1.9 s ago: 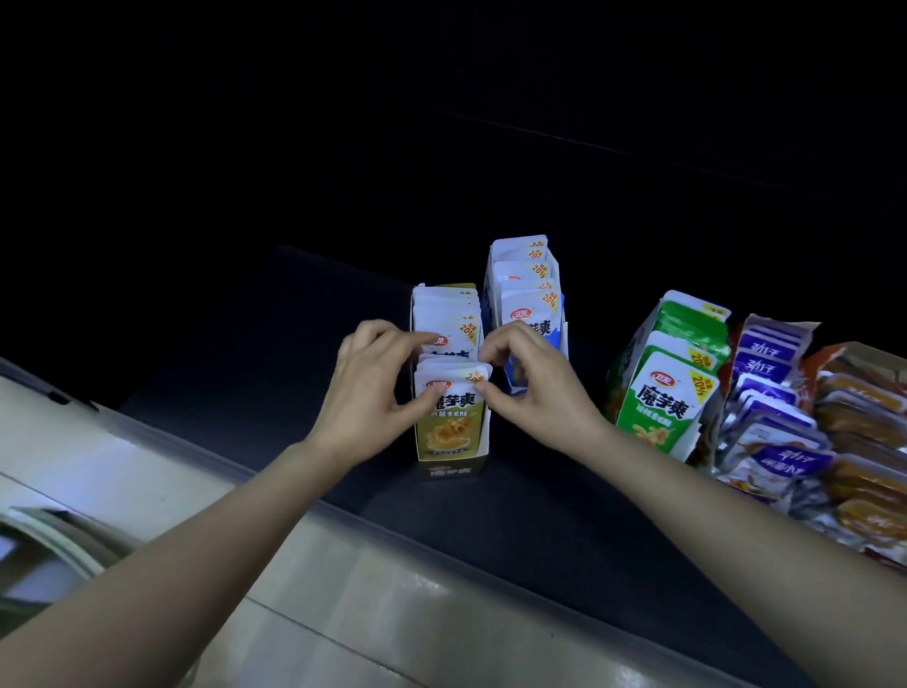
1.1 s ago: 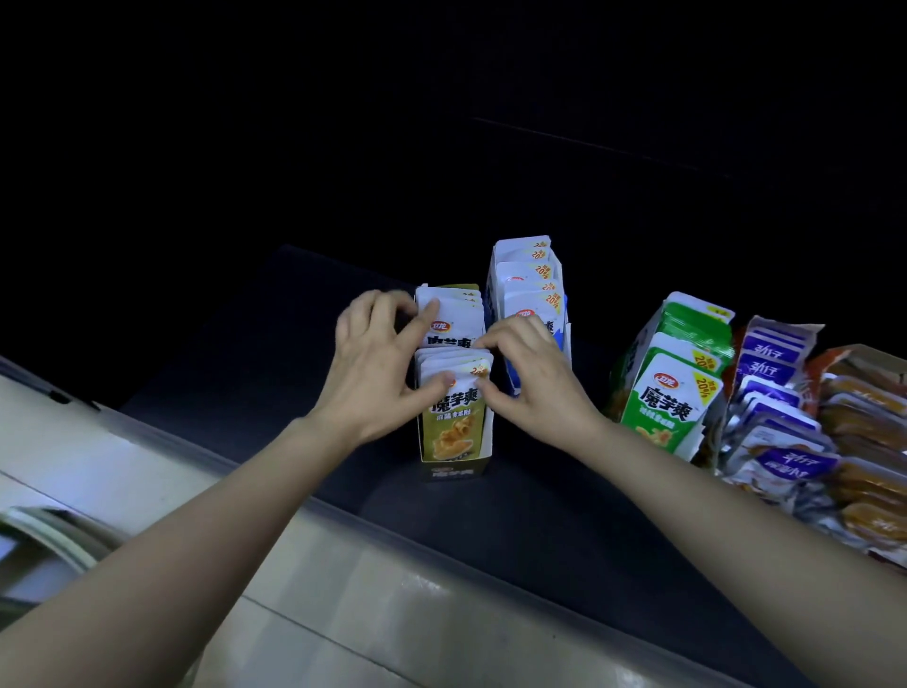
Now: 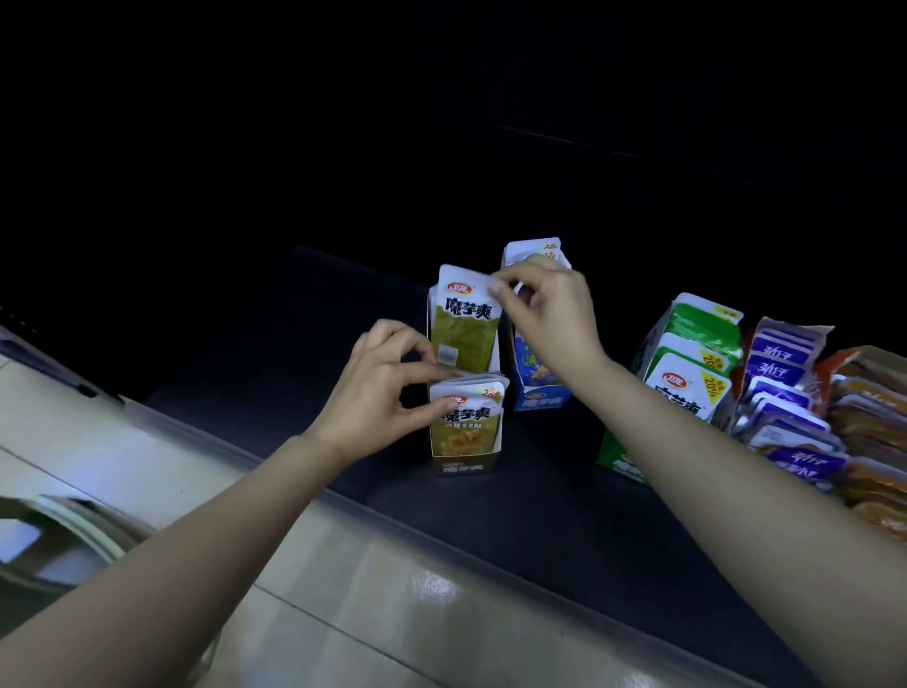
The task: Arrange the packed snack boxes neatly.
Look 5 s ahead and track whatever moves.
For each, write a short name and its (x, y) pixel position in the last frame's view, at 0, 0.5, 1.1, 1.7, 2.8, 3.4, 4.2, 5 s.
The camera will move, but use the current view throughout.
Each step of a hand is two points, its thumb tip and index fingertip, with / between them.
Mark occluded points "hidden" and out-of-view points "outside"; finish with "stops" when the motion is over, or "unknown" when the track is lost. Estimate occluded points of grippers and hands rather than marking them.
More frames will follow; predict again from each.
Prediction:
olive-yellow snack packet: (466, 319) (527, 342) (575, 303) (465, 360) hidden hidden hidden hidden
left hand: (458, 398)/(455, 375) (460, 387)/(451, 362) (455, 387)/(449, 357) (457, 389)/(454, 364) (451, 381)/(445, 346) (444, 364)/(445, 299) (441, 360)/(422, 293) (454, 353)/(419, 295)
right hand: (498, 279)/(494, 282) (570, 333)/(573, 311) (605, 281)/(609, 266) (480, 342)/(472, 343) (492, 336)/(483, 320) (490, 349)/(471, 301) (471, 382)/(497, 296) (458, 330)/(463, 264)

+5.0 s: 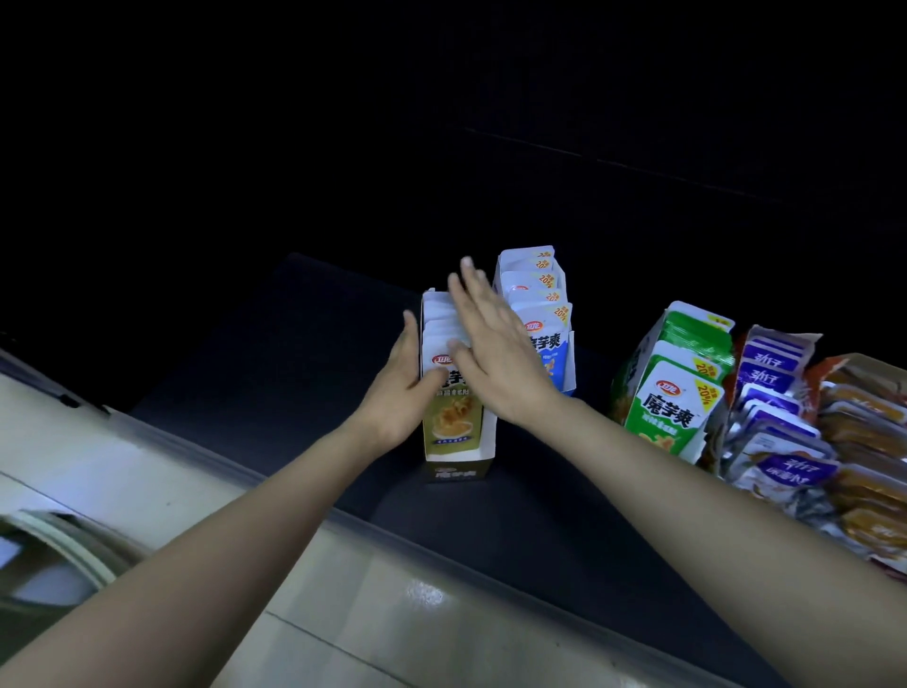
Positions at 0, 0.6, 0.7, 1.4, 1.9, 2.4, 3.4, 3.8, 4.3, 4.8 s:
olive-yellow snack box: (456, 394) (432, 393) (428, 392) (337, 292) (309, 295) (319, 376) (314, 385) (317, 388) (319, 406) (319, 406)
olive-yellow snack packet: hidden hidden hidden hidden hidden (323, 276) (328, 287) (320, 263) (376, 220) (305, 337)
left hand: (449, 362)/(413, 303) (396, 373)/(409, 338) (384, 371)/(397, 380) (285, 339)/(287, 326) (277, 334)/(277, 337) (324, 337)/(302, 261) (318, 350)/(310, 285) (324, 350)/(318, 285) (338, 311)/(311, 272) (276, 310)/(280, 312)
right hand: (453, 339)/(457, 272) (453, 354)/(476, 277) (452, 375)/(489, 309) (356, 300)/(374, 292) (331, 306)/(343, 288) (343, 359)/(356, 353) (350, 277)/(338, 284) (357, 226)/(348, 239) (455, 213)/(445, 215) (354, 347)/(353, 330)

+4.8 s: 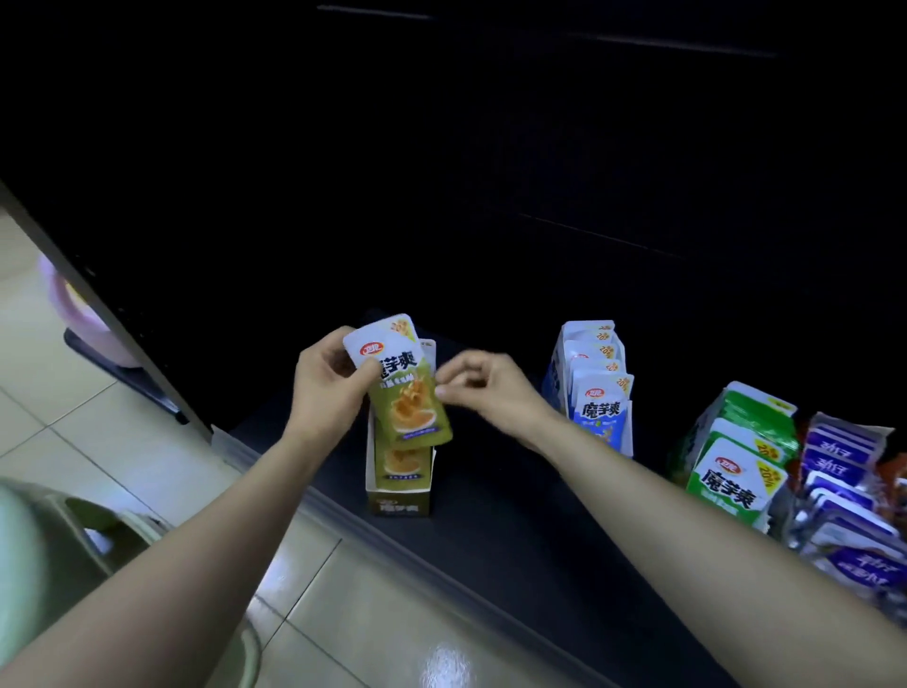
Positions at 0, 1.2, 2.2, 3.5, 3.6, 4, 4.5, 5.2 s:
olive-yellow snack box: (401, 451) (397, 398) (362, 294) (384, 303) stops
blue snack box: (591, 397) (591, 397) (591, 397) (590, 403) (586, 405) (535, 448) stops
left hand: (380, 357)/(382, 359) (373, 409)/(357, 427) (338, 345)/(337, 333) (578, 420)/(572, 379) (574, 424)/(576, 388) (522, 465)/(523, 407) (528, 439)/(531, 413) (541, 476)/(533, 448)
right hand: (435, 394)/(436, 380) (411, 408)/(430, 390) (369, 329)/(387, 302) (614, 407)/(610, 404) (598, 426)/(602, 416) (561, 471)/(566, 429) (571, 464)/(572, 455) (580, 455)/(563, 432)

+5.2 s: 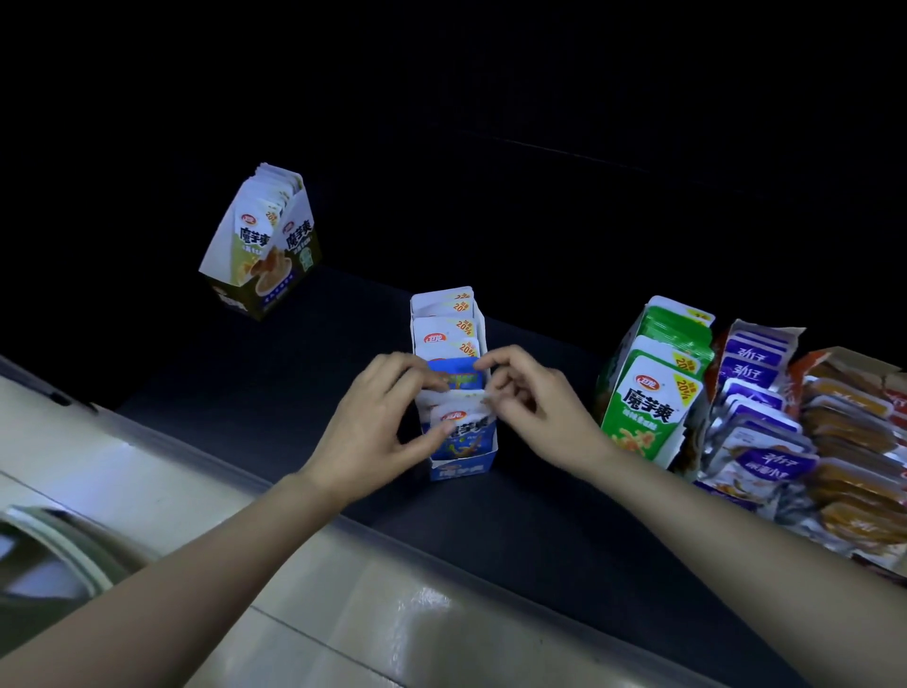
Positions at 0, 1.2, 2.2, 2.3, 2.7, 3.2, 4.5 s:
blue snack packet: (456, 373) (513, 315) (452, 372) (451, 378) (456, 363) hidden hidden
left hand: (450, 418)/(443, 388) (442, 405)/(444, 386) (448, 407)/(447, 396) (450, 406)/(450, 393) (447, 403)/(455, 372) (446, 410)/(452, 382) (445, 406)/(440, 353)
right hand: (493, 390)/(476, 368) (514, 361)/(526, 342) (473, 363)/(470, 357) (469, 365)/(469, 371) (475, 361)/(470, 344) (475, 379)/(479, 367) (481, 367)/(477, 367)

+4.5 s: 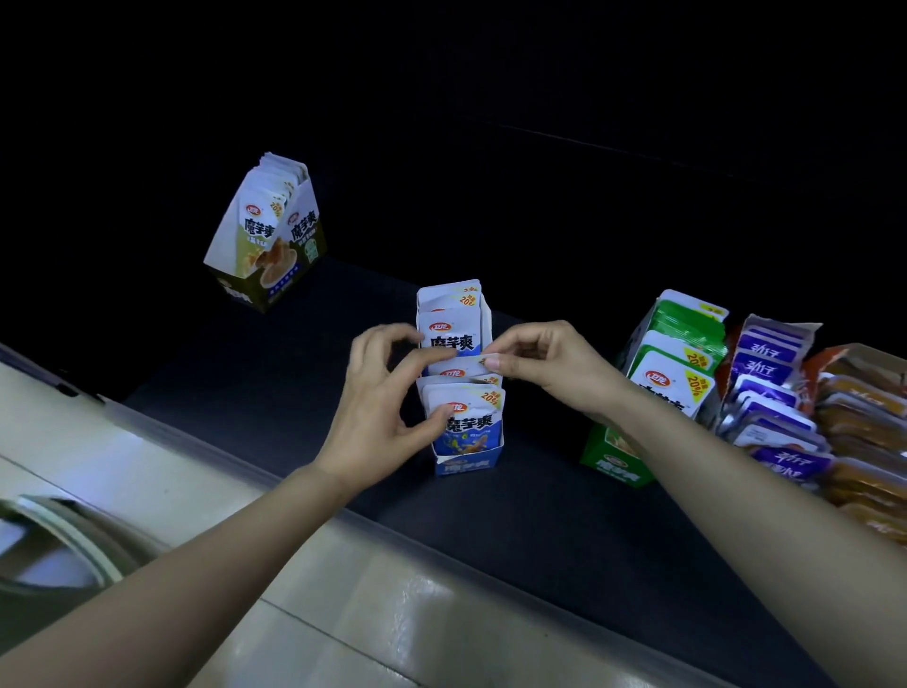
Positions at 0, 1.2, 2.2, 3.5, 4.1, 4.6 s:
blue snack packet: (453, 335) (460, 345) (464, 348) (481, 324) (489, 324) (456, 354)
left hand: (451, 401)/(446, 347) (458, 412)/(466, 361) (451, 399)/(456, 353) (449, 401)/(456, 358) stops
right hand: (488, 362)/(483, 361) (466, 325)/(465, 315) (490, 333)/(471, 322) (542, 266)/(532, 268) (518, 289)/(513, 276) (463, 349)/(443, 345)

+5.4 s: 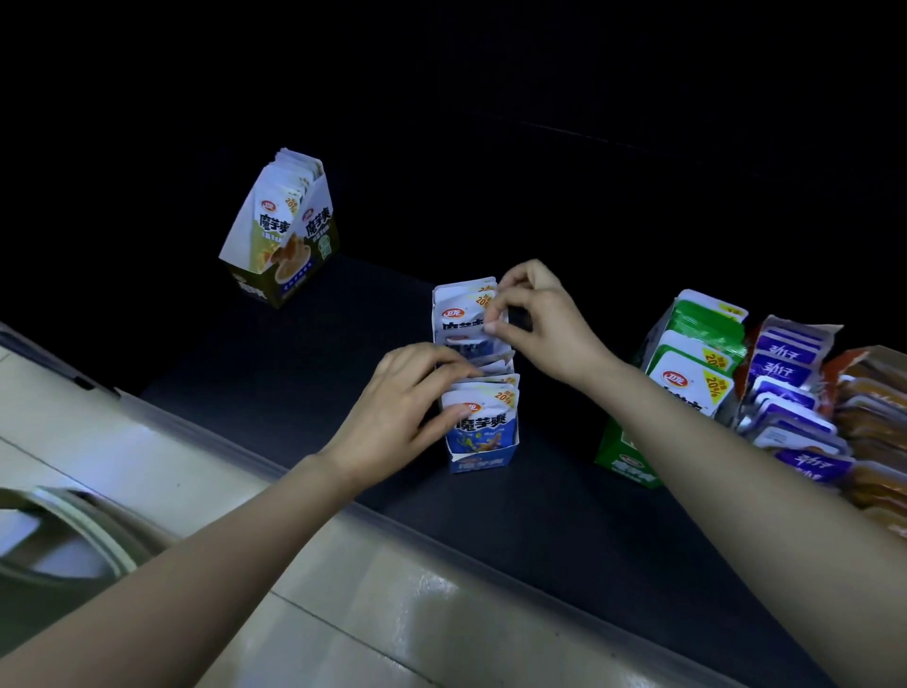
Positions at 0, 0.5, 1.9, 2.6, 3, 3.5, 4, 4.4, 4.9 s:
blue snack packet: hidden (475, 342) (524, 317) (541, 292) (569, 259) (476, 348) (485, 352) hidden hidden
left hand: (467, 403)/(470, 368) (467, 399)/(469, 363) (467, 397)/(471, 367) (465, 397)/(468, 361) (463, 394)/(467, 357) (468, 395)/(469, 359) (466, 392)/(475, 355) (466, 387)/(472, 351) (462, 359)/(438, 297)
right hand: (485, 326)/(490, 324) (498, 328)/(496, 322) (550, 252)/(566, 253) (566, 276)/(561, 237) (614, 221)/(617, 188) (495, 333)/(479, 310) (498, 313)/(487, 289) (500, 319)/(502, 315) (480, 417)/(489, 321)

